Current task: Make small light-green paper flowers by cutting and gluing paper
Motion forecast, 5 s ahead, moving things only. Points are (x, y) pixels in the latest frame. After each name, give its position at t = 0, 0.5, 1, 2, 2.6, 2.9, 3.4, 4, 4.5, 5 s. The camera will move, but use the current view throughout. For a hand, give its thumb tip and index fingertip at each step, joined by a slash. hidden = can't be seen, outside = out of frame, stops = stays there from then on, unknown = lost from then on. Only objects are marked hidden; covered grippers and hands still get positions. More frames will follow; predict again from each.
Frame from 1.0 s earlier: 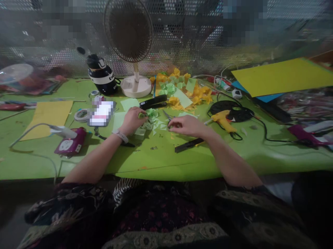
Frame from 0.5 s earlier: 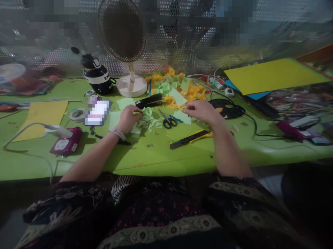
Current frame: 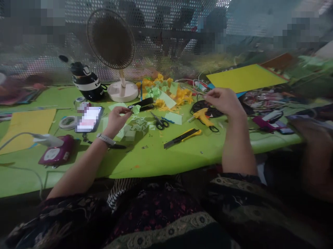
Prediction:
yellow hot glue gun: (203, 116) (201, 114) (215, 100) (150, 118) (145, 124) (150, 115) (156, 109) (156, 109) (150, 117) (150, 117)
small light-green paper flower: (136, 109) (136, 110) (140, 112) (144, 118) (144, 118) (144, 118) (147, 119) (144, 114) (136, 108) (138, 108)
left hand: (131, 113)/(130, 112) (135, 114)/(132, 113) (137, 116)/(135, 115) (143, 121)/(142, 121) (143, 124)/(143, 123) (144, 121)/(143, 122) (144, 119)/(143, 121) (142, 118)/(139, 121) (136, 112)/(132, 116) (138, 113)/(136, 116)

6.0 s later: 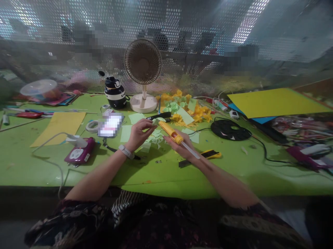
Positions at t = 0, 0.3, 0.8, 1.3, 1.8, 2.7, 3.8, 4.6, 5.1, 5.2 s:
yellow hot glue gun: (171, 131) (170, 132) (170, 132) (170, 133) (170, 133) (170, 133) (170, 134) (222, 122) (227, 133) (223, 134)
right hand: (163, 137)/(174, 141) (163, 137)/(175, 141) (163, 136)/(176, 141) (163, 136)/(175, 141) (163, 137)/(174, 141) (163, 137)/(173, 141) (163, 137)/(172, 141) (213, 127)/(218, 126) (226, 132)/(229, 132) (218, 130)/(219, 130)

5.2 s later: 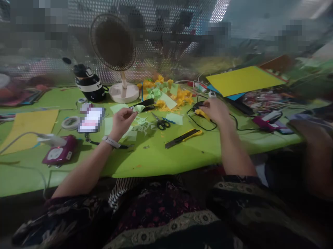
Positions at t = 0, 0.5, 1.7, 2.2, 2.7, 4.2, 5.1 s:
small light-green paper flower: (138, 109) (141, 111) (147, 119) (151, 122) stops
left hand: (137, 113)/(134, 115) (139, 115)/(136, 117) (145, 121)/(143, 123) (148, 124)/(148, 125) stops
right hand: (198, 110)/(199, 110) (153, 133)/(150, 133) (153, 124)/(153, 126) (154, 122)/(154, 124) stops

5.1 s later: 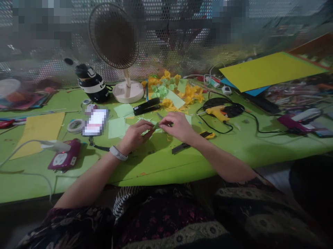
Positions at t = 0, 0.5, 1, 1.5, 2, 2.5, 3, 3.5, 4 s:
left hand: (154, 130)/(153, 131) (155, 128)/(152, 129) (155, 129)/(153, 129) (155, 129)/(153, 129) (155, 130)/(154, 130) (155, 130)/(154, 130) (154, 128)/(153, 128) (152, 126)/(150, 123) (153, 124)/(150, 125)

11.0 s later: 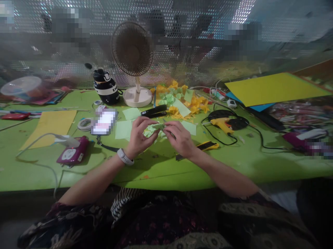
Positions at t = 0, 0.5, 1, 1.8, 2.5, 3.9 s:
left hand: (158, 129)/(157, 124) (156, 129)/(156, 124) (158, 130)/(157, 126) (158, 129)/(157, 130) (158, 130)/(157, 131) (154, 127)/(154, 122)

